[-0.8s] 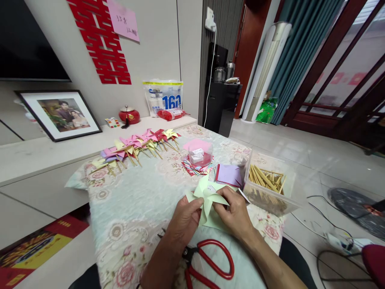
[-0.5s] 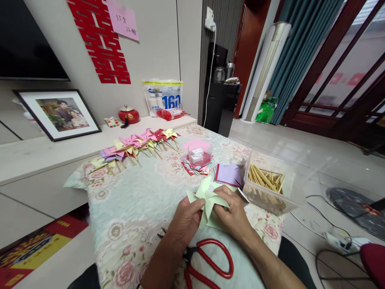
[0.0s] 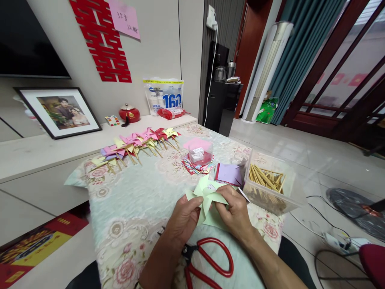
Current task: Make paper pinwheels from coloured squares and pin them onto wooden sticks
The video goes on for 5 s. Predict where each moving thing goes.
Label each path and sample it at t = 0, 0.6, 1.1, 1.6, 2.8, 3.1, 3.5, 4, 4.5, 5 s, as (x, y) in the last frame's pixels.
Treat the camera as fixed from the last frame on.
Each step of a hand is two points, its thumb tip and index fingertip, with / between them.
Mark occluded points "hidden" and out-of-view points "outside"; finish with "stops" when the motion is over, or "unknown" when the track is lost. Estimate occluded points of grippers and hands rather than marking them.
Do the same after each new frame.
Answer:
light green paper pinwheel: (206, 196) (203, 195) (203, 195) (201, 193) (192, 198) (192, 199) (192, 198) (199, 197) stops
left hand: (205, 197)/(208, 193) (202, 195)/(202, 195) (201, 194)/(202, 193) (202, 194)/(203, 190) (198, 198)/(196, 199) (199, 197)/(197, 198) (200, 197)/(198, 197) (204, 199)/(199, 199) (207, 200)/(202, 200) (207, 200)/(203, 201)
right hand: (219, 199)/(212, 200) (217, 202)/(209, 201) (212, 199)/(209, 202) (216, 196)/(213, 200) (204, 206)/(202, 215) (203, 207)/(202, 218) (203, 213)/(197, 214) (212, 201)/(208, 203) (213, 198)/(208, 203) (213, 198)/(211, 204)

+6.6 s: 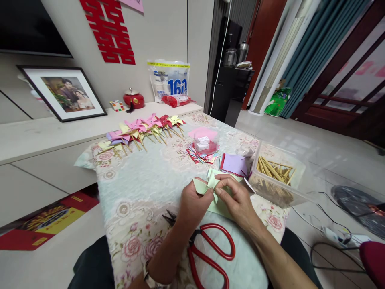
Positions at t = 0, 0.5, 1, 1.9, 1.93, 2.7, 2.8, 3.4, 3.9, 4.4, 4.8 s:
light green paper pinwheel: (209, 185) (211, 183) (211, 184) (212, 184) (212, 184) (213, 186) (211, 185) (191, 173) (194, 175) stops
left hand: (213, 189)/(209, 191) (215, 190)/(210, 191) (214, 190)/(210, 190) (216, 190)/(211, 191) (216, 190)/(211, 191) (219, 189)/(215, 188) (216, 188)/(211, 188) (199, 176)/(194, 171) (201, 179)/(196, 168) (203, 180)/(198, 168) (202, 182)/(202, 173)
right hand: (218, 188)/(217, 193) (217, 189)/(219, 167) (216, 189)/(218, 171) (216, 188)/(217, 175) (216, 188)/(217, 175) (217, 188)/(217, 174) (217, 188)/(217, 173) (230, 194)/(224, 186) (278, 171)/(279, 173) (270, 173)/(272, 168) (283, 170)/(286, 169)

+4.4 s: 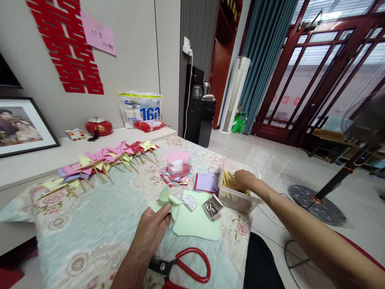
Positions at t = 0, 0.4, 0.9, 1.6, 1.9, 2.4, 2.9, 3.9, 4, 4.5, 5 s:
light green paper pinwheel: (168, 201) (168, 202) (169, 212) (163, 202) (167, 204) (182, 198) (178, 201) outside outside outside outside
wooden stick: hidden hidden (182, 207) (147, 213) (150, 211) (167, 203) (169, 202) (190, 278) (191, 287) outside outside
left hand: (174, 203)/(170, 193) (173, 205)/(174, 197) (171, 214)/(172, 210) (170, 202)/(167, 200) (173, 204)/(168, 205) (139, 195)/(157, 193) (171, 199)/(174, 196) outside/(200, 273) outside/(201, 280) outside/(199, 287) outside
right hand: (234, 185)/(236, 180) (241, 181)/(244, 180) (195, 216)/(191, 219) (166, 203)/(171, 200) (170, 205)/(175, 206) (185, 198)/(180, 191) (181, 201)/(177, 197) outside outside outside outside

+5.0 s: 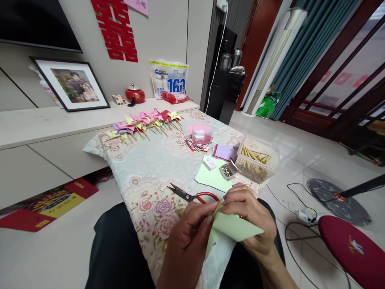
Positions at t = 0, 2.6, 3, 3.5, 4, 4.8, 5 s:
light green paper pinwheel: (232, 228) (230, 221) (207, 209) (202, 203) (204, 206) (196, 199) (196, 199)
wooden stick: (215, 211) (222, 214) hidden hidden hidden (195, 230) (196, 230)
left hand: (215, 217)/(221, 205) (211, 236)/(224, 213) (208, 219)/(214, 217) (203, 204)/(204, 206) (208, 207)/(209, 209) (203, 201)/(202, 198) (204, 202)/(203, 198)
right hand: (226, 215)/(221, 214) (233, 210)/(227, 213) (213, 204)/(210, 199) (210, 203)/(204, 186) (215, 198)/(202, 199) (212, 210)/(206, 196) (211, 209)/(204, 199)

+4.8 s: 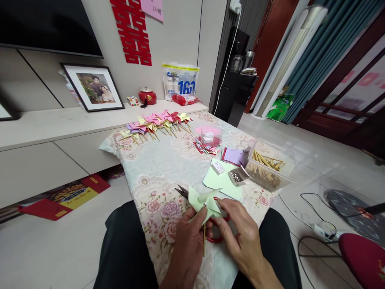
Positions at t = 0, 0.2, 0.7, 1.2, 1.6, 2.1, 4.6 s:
light green paper pinwheel: (205, 205) (205, 205) (198, 199) (210, 192) (206, 194) (204, 195) (184, 160)
wooden stick: (204, 238) (205, 238) (209, 230) (218, 217) (218, 220) (215, 220) (194, 179)
left hand: (212, 207)/(211, 204) (213, 208)/(212, 203) (205, 204)/(205, 198) (210, 208)/(201, 199) (210, 209)/(205, 211) (207, 207)/(206, 214) (192, 172)/(195, 176)
right hand: (221, 218)/(216, 203) (221, 217)/(214, 205) (222, 223)/(219, 221) (215, 219)/(213, 230) (210, 223)/(212, 236) (209, 225)/(208, 238) (191, 178)/(194, 189)

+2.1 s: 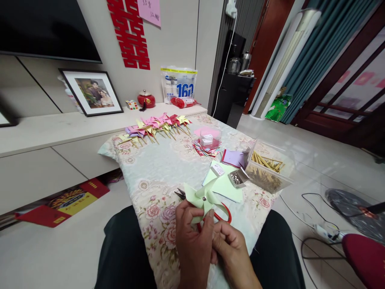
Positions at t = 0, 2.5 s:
light green paper pinwheel: (204, 198) (183, 164)
wooden stick: (215, 224) (193, 182)
left hand: (208, 211)/(206, 218) (191, 176)/(195, 179)
right hand: (210, 230)/(209, 243) (190, 182)/(194, 193)

